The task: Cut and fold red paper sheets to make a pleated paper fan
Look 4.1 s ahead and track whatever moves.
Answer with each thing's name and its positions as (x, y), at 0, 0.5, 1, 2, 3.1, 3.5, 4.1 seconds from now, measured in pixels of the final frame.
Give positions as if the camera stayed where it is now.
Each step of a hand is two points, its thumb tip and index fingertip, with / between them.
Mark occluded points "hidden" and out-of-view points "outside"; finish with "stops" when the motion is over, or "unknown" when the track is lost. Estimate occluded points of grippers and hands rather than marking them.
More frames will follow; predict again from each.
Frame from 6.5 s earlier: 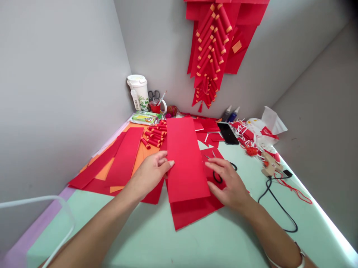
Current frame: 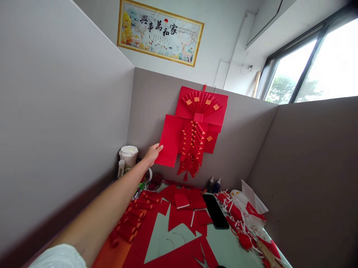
long red paper rectangle: hidden (170, 141) (174, 159) outside outside stops

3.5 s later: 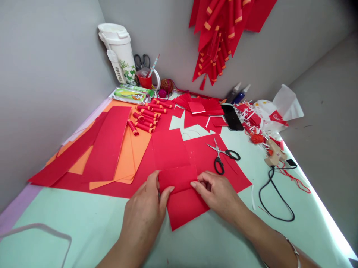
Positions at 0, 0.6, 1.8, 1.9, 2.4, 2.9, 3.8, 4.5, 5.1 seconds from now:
small red paper square with white tape strips: (218, 121) (218, 121) (218, 121) (218, 121) (216, 122) (215, 126) (176, 186) (171, 184) (170, 184)
left hand: (167, 186)/(158, 176) (167, 187)/(157, 171) (178, 210)/(181, 190) (178, 211)/(180, 191) (179, 210)/(180, 190) (178, 210)/(180, 190) (173, 211)/(173, 199) (165, 213)/(171, 203) (162, 213)/(166, 206)
right hand: (194, 183)/(200, 191) (192, 181)/(200, 189) (192, 181)/(197, 183) (192, 182)/(196, 183) (224, 132)/(219, 128) (220, 131)/(217, 130) (191, 194)/(177, 191) (188, 192)/(173, 191) (190, 192)/(173, 190)

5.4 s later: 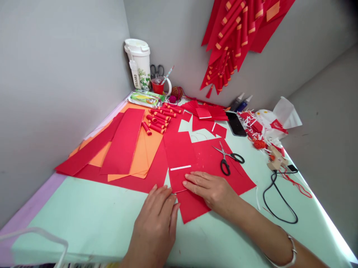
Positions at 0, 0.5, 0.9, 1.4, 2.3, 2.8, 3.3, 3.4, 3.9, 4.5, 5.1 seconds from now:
long red paper rectangle: (180, 157) (180, 157) (180, 157) (180, 157) (186, 156) (191, 160) (191, 162) (191, 162) (190, 161) (192, 161) (193, 160)
small red paper square with white tape strips: (181, 179) (180, 179) (181, 179) (181, 179) (225, 136) (216, 128) stops
left hand: (174, 205)/(178, 199) (174, 204)/(179, 197) (174, 204)/(179, 196) (173, 205)/(179, 197) (177, 194)/(173, 174) (176, 188)/(176, 169) (181, 191)/(178, 183) (181, 189)/(177, 185) (181, 188)/(174, 175) (183, 185)/(175, 172) (198, 209)/(196, 193)
right hand: (199, 187)/(184, 185) (198, 189)/(182, 186) (199, 190)/(182, 186) (197, 189)/(185, 186) (239, 147)/(232, 140) (207, 191)/(205, 190) (206, 187)/(207, 192) (206, 186)/(211, 192) (206, 183)/(214, 187) (207, 183)/(208, 166) (206, 191)/(198, 186)

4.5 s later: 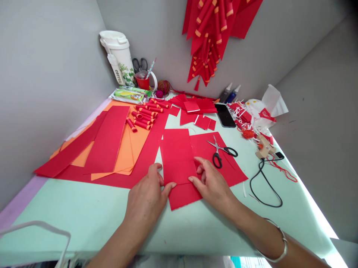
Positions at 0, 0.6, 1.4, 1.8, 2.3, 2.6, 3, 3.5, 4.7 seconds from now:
black-handled scissors with pointed silver blades: (219, 151) (219, 151) (219, 151) (219, 151) (219, 151) (219, 151) (219, 151) (219, 151) (210, 157)
left hand: (169, 180)/(161, 168) (182, 202)/(182, 187) (182, 210)/(180, 187) (177, 214)/(174, 189) (182, 211)/(174, 189) (179, 212)/(174, 189) (176, 215)/(172, 191) (189, 209)/(185, 179) (181, 178)/(182, 162)
right hand: (193, 176)/(195, 160) (192, 184)/(184, 180) (203, 199)/(191, 184) (206, 197)/(194, 184) (187, 202)/(178, 186) (204, 198)/(192, 184) (206, 196)/(194, 184) (204, 196)/(194, 185) (222, 169)/(222, 164)

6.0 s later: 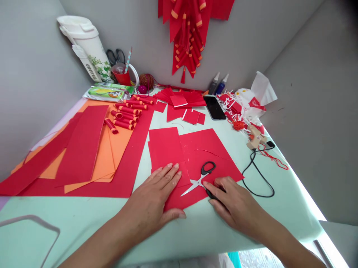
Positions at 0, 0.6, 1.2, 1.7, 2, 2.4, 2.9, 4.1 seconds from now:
black-handled scissors with pointed silver blades: (201, 182) (201, 183) (201, 185) (195, 192) (189, 190) (184, 194) (182, 201) (188, 196)
left hand: (184, 214)/(182, 175) (185, 212)/(183, 174) (187, 217)/(183, 174) (187, 219)/(184, 174) (187, 220)/(184, 173) (187, 212)/(184, 174) (186, 206)/(185, 172) (171, 179)/(177, 167)
right hand: (213, 199)/(204, 183) (212, 198)/(204, 183) (211, 203)/(202, 188) (203, 208)/(195, 192) (196, 211)/(188, 194) (193, 213)/(183, 198) (187, 219)/(182, 207) (197, 210)/(187, 196)

